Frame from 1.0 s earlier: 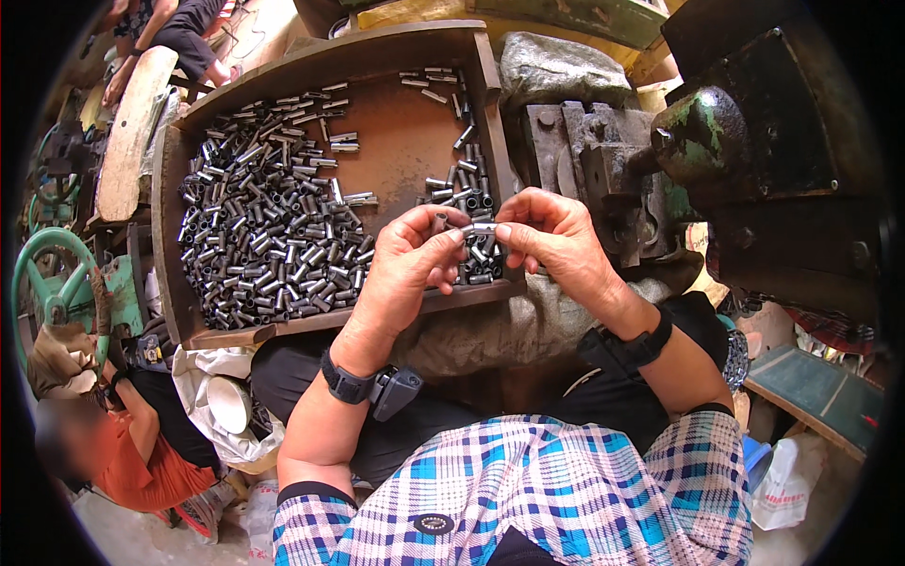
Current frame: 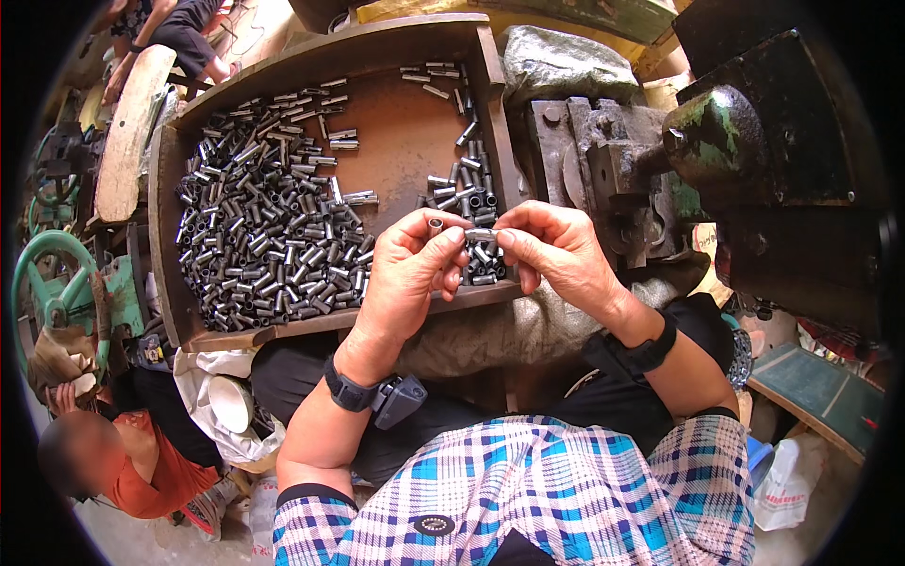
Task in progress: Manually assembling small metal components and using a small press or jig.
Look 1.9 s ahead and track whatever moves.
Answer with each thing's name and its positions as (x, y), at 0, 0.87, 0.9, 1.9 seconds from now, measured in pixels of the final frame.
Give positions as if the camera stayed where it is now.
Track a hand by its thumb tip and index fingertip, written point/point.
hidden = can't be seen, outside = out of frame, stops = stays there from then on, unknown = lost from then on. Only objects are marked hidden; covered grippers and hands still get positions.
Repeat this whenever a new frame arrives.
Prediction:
left hand: (455, 229)/(463, 224) (462, 234)/(468, 231) (462, 234)/(468, 231) (467, 244)/(469, 239)

